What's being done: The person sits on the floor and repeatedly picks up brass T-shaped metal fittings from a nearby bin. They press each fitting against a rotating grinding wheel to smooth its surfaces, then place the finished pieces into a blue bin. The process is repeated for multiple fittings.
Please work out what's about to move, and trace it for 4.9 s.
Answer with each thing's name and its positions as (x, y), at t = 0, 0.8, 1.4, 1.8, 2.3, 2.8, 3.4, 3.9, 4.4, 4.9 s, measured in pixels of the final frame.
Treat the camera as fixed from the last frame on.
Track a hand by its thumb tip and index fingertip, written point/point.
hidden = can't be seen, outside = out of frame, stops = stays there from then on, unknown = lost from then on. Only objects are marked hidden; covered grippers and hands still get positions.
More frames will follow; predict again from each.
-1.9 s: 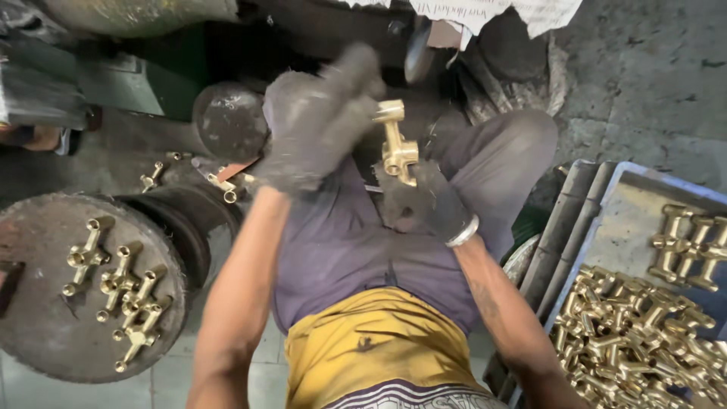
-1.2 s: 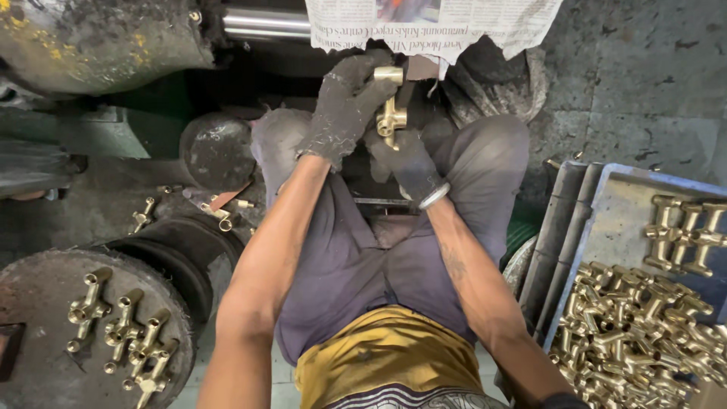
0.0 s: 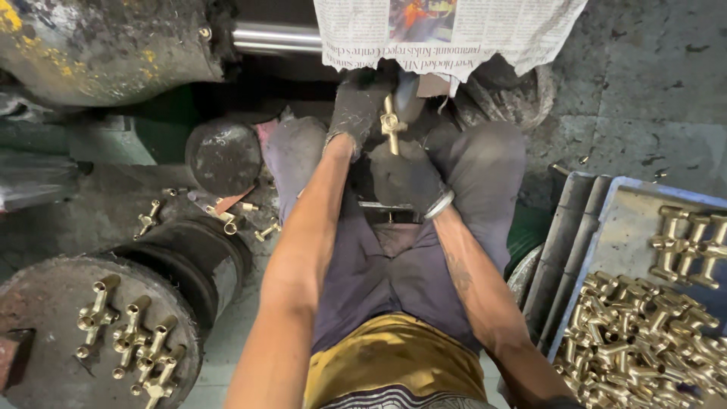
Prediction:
brass T-shaped fitting: (392, 123) (395, 125) (393, 115) (387, 128) (423, 202) (411, 141) (409, 128) (410, 127) (410, 125) (416, 130)
left hand: (391, 77)/(391, 73) (398, 77)/(396, 90) (390, 77)/(390, 80) (376, 93)/(376, 108) (403, 244)/(410, 235) (423, 190)/(417, 169) (418, 160)/(409, 158) (419, 163)/(409, 158) (422, 159)/(414, 158) (426, 170)/(413, 160)
right hand: (398, 150)/(387, 158) (380, 157)/(384, 169) (378, 148)/(387, 163) (384, 175)/(378, 172) (459, 170)/(463, 159) (430, 99)/(435, 93) (430, 98)/(437, 76) (439, 98)/(442, 81) (432, 99)/(436, 85) (438, 91)/(449, 71)

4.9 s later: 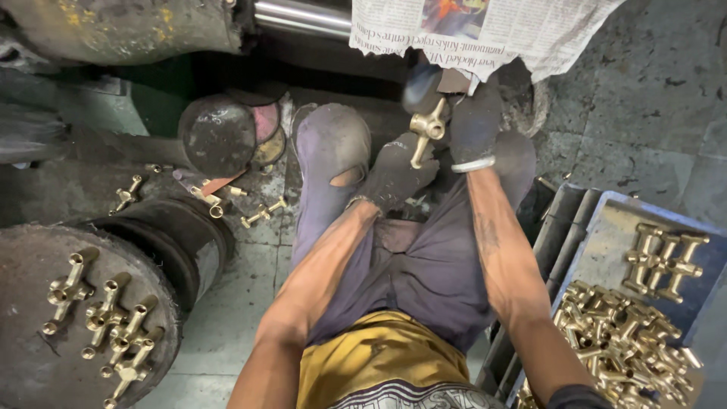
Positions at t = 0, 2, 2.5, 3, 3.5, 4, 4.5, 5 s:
brass T-shaped fitting: (428, 126) (481, 243) (525, 275) (458, 288) (373, 197) (376, 196) (376, 194) (378, 185)
brown lump of polishing compound: hidden hidden hidden (618, 262) (597, 251) (574, 240) (417, 141) (452, 140)
left hand: (435, 166)/(423, 155) (442, 250)/(445, 232) (470, 294)/(491, 277) (447, 246)/(453, 217) (361, 168)/(362, 160) (361, 151)/(367, 145) (342, 159)/(344, 138) (342, 152)/(347, 139)
right hand: (453, 91)/(466, 72) (547, 244)/(546, 246) (493, 270)/(509, 258) (473, 282)/(476, 249) (577, 230)/(584, 221) (568, 236)/(565, 224) (412, 145)/(411, 141) (449, 157)/(449, 147)

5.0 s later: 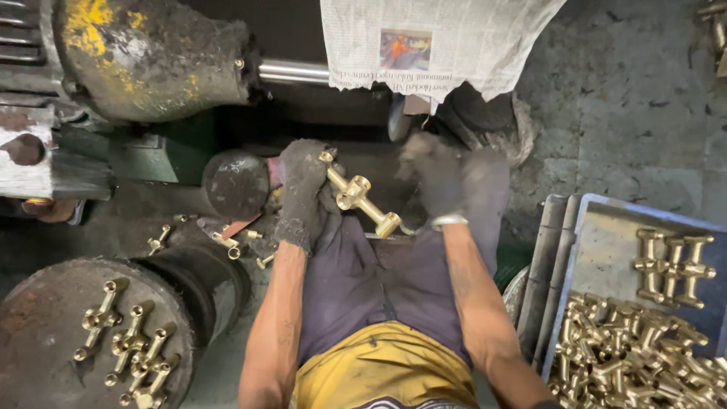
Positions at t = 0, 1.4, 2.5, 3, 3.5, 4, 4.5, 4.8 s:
brass T-shaped fitting: (356, 193) (389, 159) (391, 151) (392, 148) (390, 151) (389, 149) (382, 138) (384, 165)
brown lump of polishing compound: (418, 145) (587, 284) stops
left hand: (319, 164)/(324, 154) (388, 144)/(386, 113) (391, 115)/(386, 121) (393, 116)/(380, 128) (392, 114)/(380, 127) (386, 119)/(385, 120) (378, 112)/(380, 116) (357, 136)/(356, 151)
right hand: (418, 161)/(417, 153) (380, 184)/(380, 188) (391, 174)/(380, 182) (382, 178)/(380, 177) (376, 180)/(374, 175) (374, 176)/(378, 185) (374, 167)/(375, 171) (403, 187)/(404, 181)

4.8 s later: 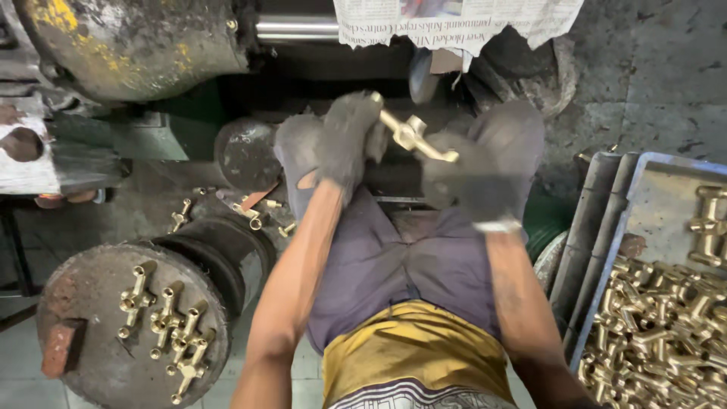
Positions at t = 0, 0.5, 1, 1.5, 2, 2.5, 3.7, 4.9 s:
brass T-shaped fitting: (409, 134) (429, 148) (418, 118) (426, 114) (431, 116) (434, 116) (429, 121) (433, 123)
left hand: (378, 104)/(377, 121) (422, 190)/(418, 175) (427, 149)/(416, 143) (430, 149)/(423, 146) (434, 153)/(424, 148) (443, 158)/(430, 148) (460, 140)/(451, 146) (467, 143)/(453, 149)
right hand: (431, 157)/(432, 151) (454, 115)/(457, 98) (440, 82)/(446, 56) (456, 94)/(456, 90) (464, 102)/(464, 97) (464, 96)/(464, 94) (451, 110)/(454, 102) (453, 113)/(458, 106)

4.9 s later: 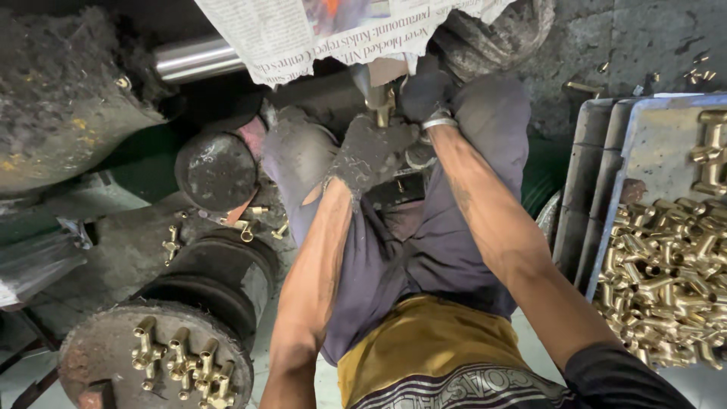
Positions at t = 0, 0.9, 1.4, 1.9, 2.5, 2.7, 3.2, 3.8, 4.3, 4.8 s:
brass T-shaped fitting: (382, 105) (461, 253) (471, 277) (293, 231) (276, 205) (260, 201) (328, 197) (329, 221) (339, 217) (382, 223)
brown lump of polishing compound: (632, 190) (632, 190) (632, 190) (632, 190) (611, 187) (595, 175) (532, 186) (369, 136) (387, 138) (638, 164)
left hand: (414, 130)/(401, 140) (404, 241)/(426, 212) (434, 248)/(455, 213) (332, 235)/(315, 214) (323, 207)/(305, 196) (298, 200)/(290, 181) (301, 193)/(321, 174) (321, 228)/(311, 196) (298, 216)/(317, 200) (328, 224)/(335, 216)
right hand: (406, 80)/(410, 69) (531, 247)/(541, 249) (498, 309)/(525, 313) (635, 198)/(663, 171) (604, 186)/(621, 186) (597, 174)/(616, 171) (521, 200)/(516, 170) (362, 139)/(363, 138) (386, 159)/(398, 135) (595, 185)/(633, 158)

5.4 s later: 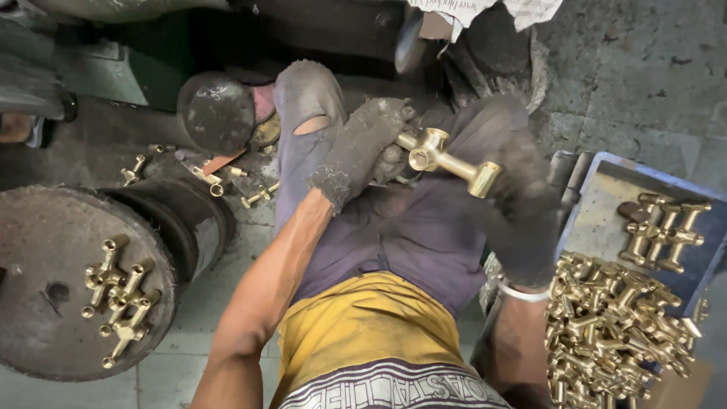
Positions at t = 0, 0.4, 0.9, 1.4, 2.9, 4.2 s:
brass T-shaped fitting: (437, 156) (444, 155) (446, 153) (435, 110) (431, 74) (406, 94)
left hand: (398, 117)/(407, 122) (402, 126)/(402, 130) (399, 127)/(408, 123) (411, 92)/(423, 96) (416, 66)/(427, 56) (372, 105)/(379, 111)
right hand: (484, 199)/(502, 164) (477, 179)/(499, 143) (482, 183)/(504, 147) (454, 135)/(465, 100) (447, 89)/(468, 64) (451, 93)/(449, 57)

